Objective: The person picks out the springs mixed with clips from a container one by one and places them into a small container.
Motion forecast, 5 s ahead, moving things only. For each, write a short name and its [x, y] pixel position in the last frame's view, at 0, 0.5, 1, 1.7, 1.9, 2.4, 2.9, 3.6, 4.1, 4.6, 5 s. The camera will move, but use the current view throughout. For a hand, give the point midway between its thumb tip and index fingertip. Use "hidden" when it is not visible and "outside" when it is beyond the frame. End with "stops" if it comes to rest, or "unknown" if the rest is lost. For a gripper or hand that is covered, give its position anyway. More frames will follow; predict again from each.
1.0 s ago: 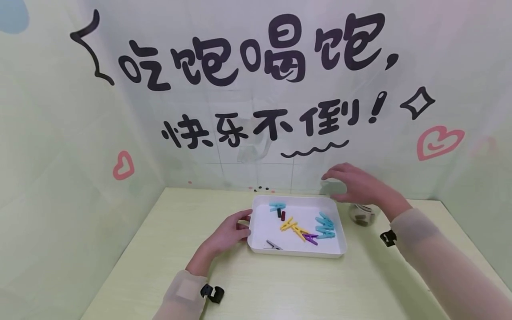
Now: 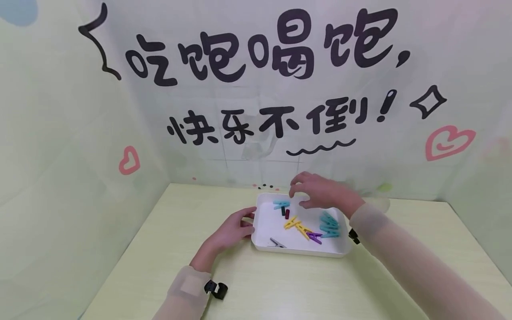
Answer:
dark red spring: [287, 214] [287, 214] [287, 214] [289, 214] [289, 213] [295, 207] [308, 200] [330, 193] [350, 191] [368, 193] [374, 196]
right hand: [288, 202] [281, 212] [279, 216] [281, 217] [281, 217] [287, 211] [301, 204] [324, 195] [344, 194] [361, 196] [368, 199]

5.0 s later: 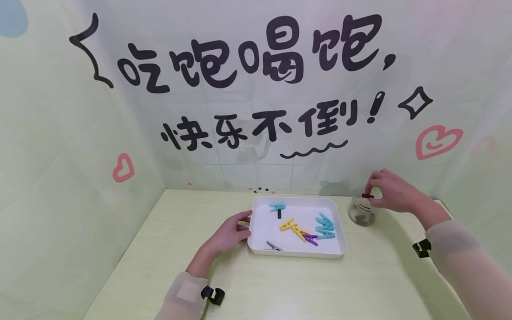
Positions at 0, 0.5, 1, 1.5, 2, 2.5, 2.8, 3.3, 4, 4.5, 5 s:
black spring: [279, 214] [279, 214] [279, 214] [279, 214] [279, 214] [279, 214] [279, 214] [279, 214] [282, 214] [284, 208] [292, 202]
right hand: [361, 199] [353, 192] [339, 188] [326, 188] [308, 188] [288, 196] [279, 202] [272, 213] [275, 216] [277, 210] [285, 205]

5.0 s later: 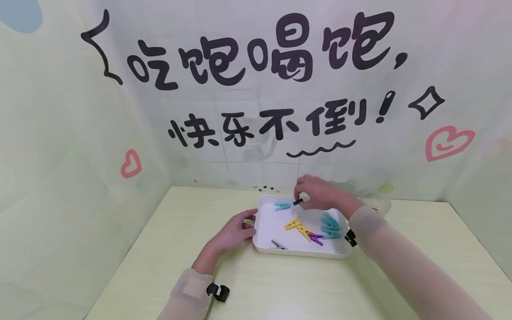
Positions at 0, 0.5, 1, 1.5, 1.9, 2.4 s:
black spring: [298, 202] [313, 198] [328, 195] [347, 194] [361, 194] [373, 197]
right hand: [291, 204] [307, 199] [322, 197] [340, 196] [354, 197] [366, 200]

